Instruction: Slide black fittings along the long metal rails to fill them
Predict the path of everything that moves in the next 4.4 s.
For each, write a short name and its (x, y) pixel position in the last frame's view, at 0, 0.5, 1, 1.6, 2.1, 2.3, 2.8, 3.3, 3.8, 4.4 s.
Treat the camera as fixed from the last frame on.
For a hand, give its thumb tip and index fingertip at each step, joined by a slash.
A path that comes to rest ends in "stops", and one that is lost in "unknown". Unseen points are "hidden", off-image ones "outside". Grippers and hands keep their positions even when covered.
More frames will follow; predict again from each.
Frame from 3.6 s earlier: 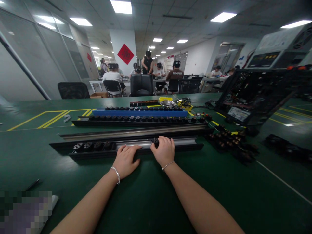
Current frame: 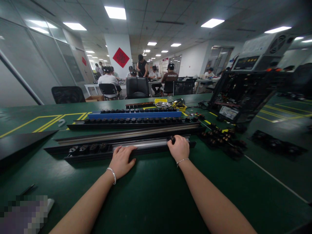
black socket fitting: (173, 139) (177, 139) (178, 139) (181, 138) (184, 138) (186, 138) (189, 137) (204, 137) (217, 147) hidden
black socket fitting: (103, 147) (103, 147) (103, 147) (103, 147) (103, 147) (103, 147) (103, 147) (103, 147) (103, 147) (91, 150)
left hand: (134, 158)/(136, 149) (133, 158)/(136, 149) (127, 153)/(134, 149) (123, 153)/(130, 149) (123, 153)/(129, 149) (123, 153)/(129, 149) (123, 153)/(129, 149) (125, 153)/(128, 149) (101, 145)/(92, 142) (101, 147)/(96, 147)
right hand: (172, 140)/(173, 138) (175, 140)/(176, 139) (176, 139)/(178, 138) (180, 139)/(181, 139) (183, 139)/(183, 137) (184, 138)/(185, 137) (187, 138)/(188, 137) (200, 138)/(202, 138) (212, 149)/(218, 150) (202, 144)/(201, 138)

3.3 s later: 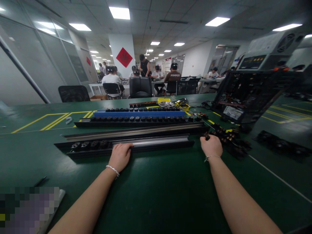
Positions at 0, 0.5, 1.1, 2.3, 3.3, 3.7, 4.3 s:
black socket fitting: (207, 136) (221, 147) hidden hidden hidden hidden hidden
black socket fitting: (104, 143) (104, 143) (103, 144) (109, 144) (114, 144) (116, 144) (120, 143)
left hand: (129, 150)/(133, 146) (107, 142)/(99, 139) (107, 144)/(102, 144) (113, 143)/(109, 144) (118, 144)/(113, 143) (119, 144)/(113, 144) (121, 144)/(117, 144)
right hand: (204, 137)/(206, 137) (216, 148)/(222, 150) (206, 143)/(204, 137) (185, 148)/(182, 141) stops

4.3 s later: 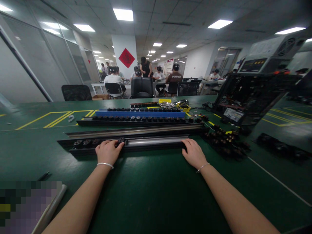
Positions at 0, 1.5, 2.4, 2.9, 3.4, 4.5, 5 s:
black socket fitting: (121, 141) (130, 140) (134, 140) (137, 140) (138, 140) (142, 140) (144, 139)
left hand: (122, 143)/(118, 142) (129, 146)/(126, 142) (130, 148)/(130, 143) (132, 152)/(133, 144) (133, 153)/(135, 144) (138, 154)/(140, 144) (138, 156)/(140, 144)
right hand: (184, 149)/(181, 141) (184, 148)/(182, 141) (184, 148)/(182, 141) (184, 148)/(181, 141) (184, 148)/(182, 141) (170, 147)/(168, 139) (142, 142)/(145, 137)

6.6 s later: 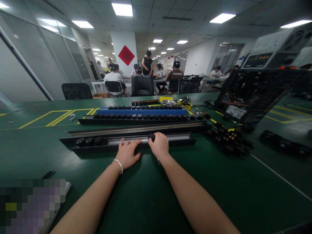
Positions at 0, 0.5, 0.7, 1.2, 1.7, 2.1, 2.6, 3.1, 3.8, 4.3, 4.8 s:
black socket fitting: (152, 137) (155, 136) (157, 137) (159, 137) (162, 136) (167, 136) (171, 136) (171, 136) (173, 136) (178, 136) (182, 135)
right hand: (151, 138)/(153, 137) (154, 138)/(155, 137) (156, 138)/(157, 137) (158, 138)/(159, 137) (161, 138)/(162, 137) (166, 137)/(167, 136) (169, 137)/(170, 136) (169, 138)/(170, 134) (171, 137)/(172, 134) (176, 137)/(177, 134) (180, 136)/(181, 133)

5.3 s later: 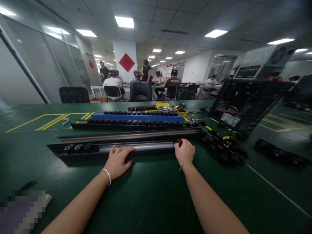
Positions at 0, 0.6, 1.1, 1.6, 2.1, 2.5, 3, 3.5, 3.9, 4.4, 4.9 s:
black socket fitting: (180, 142) (185, 142) (188, 142) (196, 142) (253, 156) (259, 165) (257, 165) stops
left hand: (130, 161)/(135, 150) (130, 161)/(135, 149) (130, 161)/(135, 150) (130, 161)/(135, 149) (129, 159)/(133, 150) (115, 148)/(114, 141) (93, 147)/(84, 141) (92, 147)/(85, 145) (93, 147)/(86, 148) (96, 146)/(90, 148) (99, 146)/(92, 148)
right hand: (179, 144)/(180, 140) (183, 143)/(184, 140) (186, 143)/(187, 140) (194, 143)/(195, 140) (246, 155)/(249, 153) (252, 164)/(255, 162) (239, 153)/(239, 148) (167, 147)/(167, 141) (168, 151)/(168, 148) stops

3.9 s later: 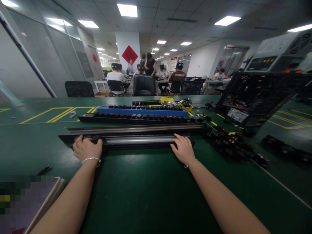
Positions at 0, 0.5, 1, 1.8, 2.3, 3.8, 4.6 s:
black socket fitting: (96, 139) (99, 139) (101, 140) (107, 139) (110, 139) (118, 139) (122, 138)
left hand: (100, 138)/(93, 139) (103, 138)/(97, 140) (106, 138)/(99, 140) (111, 139)/(105, 140) (114, 139)/(107, 140) (120, 140)/(116, 140) (122, 140)/(119, 140)

